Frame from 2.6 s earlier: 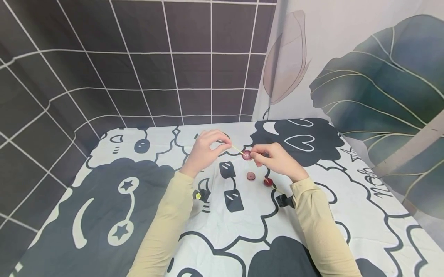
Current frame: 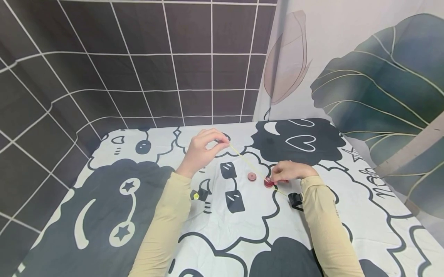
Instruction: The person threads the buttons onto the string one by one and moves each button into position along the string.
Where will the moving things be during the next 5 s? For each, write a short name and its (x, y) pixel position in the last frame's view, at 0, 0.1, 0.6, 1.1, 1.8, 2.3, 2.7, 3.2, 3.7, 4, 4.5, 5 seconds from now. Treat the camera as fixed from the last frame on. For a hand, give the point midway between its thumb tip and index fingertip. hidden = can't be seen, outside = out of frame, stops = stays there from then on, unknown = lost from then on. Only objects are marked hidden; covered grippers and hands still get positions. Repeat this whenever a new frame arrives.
thin yellow string: (253, 165) (252, 166) (253, 166) (253, 167) (249, 175) (262, 166) (267, 167) (268, 168) (268, 171) stops
left hand: (231, 144) (231, 144) (232, 145) (234, 146) (242, 151) (245, 153) (249, 158) (257, 178) (259, 188) (258, 189) (254, 184) (253, 183)
right hand: (280, 182) (280, 182) (275, 169) (266, 155) (243, 149) (249, 153) (252, 153) (256, 154) (255, 156) (255, 157) (255, 158) (255, 162)

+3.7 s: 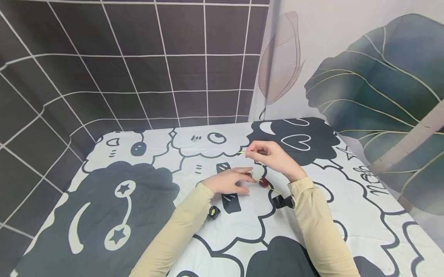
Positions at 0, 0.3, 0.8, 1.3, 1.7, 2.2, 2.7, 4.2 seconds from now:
pale pink button: (247, 177) (247, 177) (246, 178) (244, 177) (242, 176) (242, 167) (245, 159) (244, 155)
left hand: (255, 188) (254, 188) (250, 184) (249, 183) (247, 181) (249, 169) (252, 160) (254, 158)
right hand: (250, 156) (250, 157) (250, 158) (251, 162) (250, 164) (255, 162) (260, 158) (262, 158)

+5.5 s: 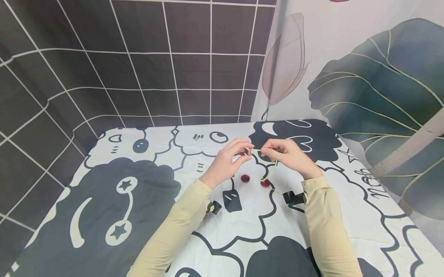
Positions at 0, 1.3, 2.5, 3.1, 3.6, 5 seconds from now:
right hand: (266, 154) (262, 156) stops

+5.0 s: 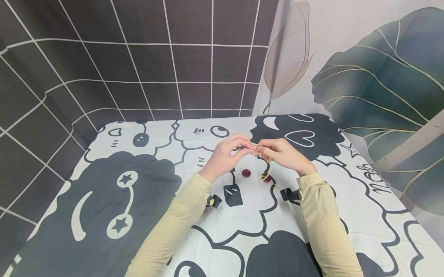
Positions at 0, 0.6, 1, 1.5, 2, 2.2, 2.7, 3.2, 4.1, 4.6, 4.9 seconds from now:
thin yellow string: (268, 166) (267, 165) (265, 163) (262, 162) (258, 161) (257, 161) (257, 161) (258, 161) (255, 167) (265, 163) (268, 163)
pale pink button: (255, 152) (255, 152) (256, 155) (258, 158) (260, 164) (261, 167) (264, 173) (266, 175) (263, 179) stops
left hand: (256, 151) (249, 145) (244, 141) (243, 140) unknown
right hand: (262, 153) (266, 155) (265, 156) (265, 160) (269, 166) (270, 168) (273, 173) (276, 172) (250, 147) (254, 150) (258, 147)

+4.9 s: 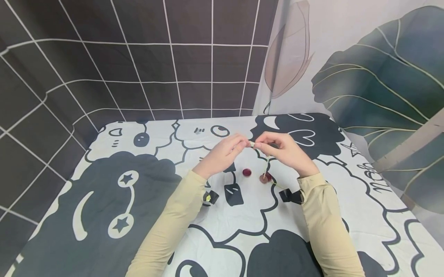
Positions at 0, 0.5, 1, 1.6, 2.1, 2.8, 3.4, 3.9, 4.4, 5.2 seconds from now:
thin yellow string: (268, 162) (273, 157) (276, 158) (277, 157) (277, 157) (278, 156) (278, 158) (279, 158) (275, 169) (274, 169)
dark red button: (246, 172) (246, 172) (245, 172) (243, 173) (247, 165) (249, 160) (250, 159) (249, 155) stops
left hand: (251, 146) (254, 176) (250, 179) (248, 178) (253, 168) (255, 163) (255, 160) (255, 155) stops
right hand: (259, 147) (272, 135) (277, 133) (277, 136) (275, 138) (273, 139) (271, 141) (271, 143) (264, 155) (261, 156)

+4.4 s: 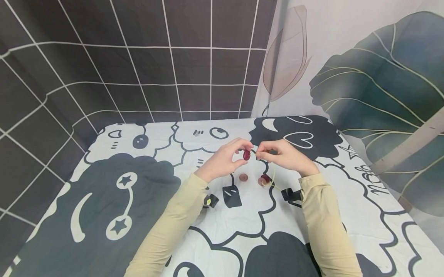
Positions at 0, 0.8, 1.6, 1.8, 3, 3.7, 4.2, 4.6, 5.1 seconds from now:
thin yellow string: (273, 171) (272, 171) (270, 171) (269, 171) (268, 170) (268, 171) (267, 171) (263, 166) (255, 168)
dark red button: (246, 155) (247, 155) (248, 155) (247, 153) (249, 153) (249, 154) (248, 155) (252, 156) (254, 164)
left hand: (253, 155) (253, 156) (254, 154) (251, 152) (252, 153) (253, 152) (250, 153) (247, 146) (244, 141)

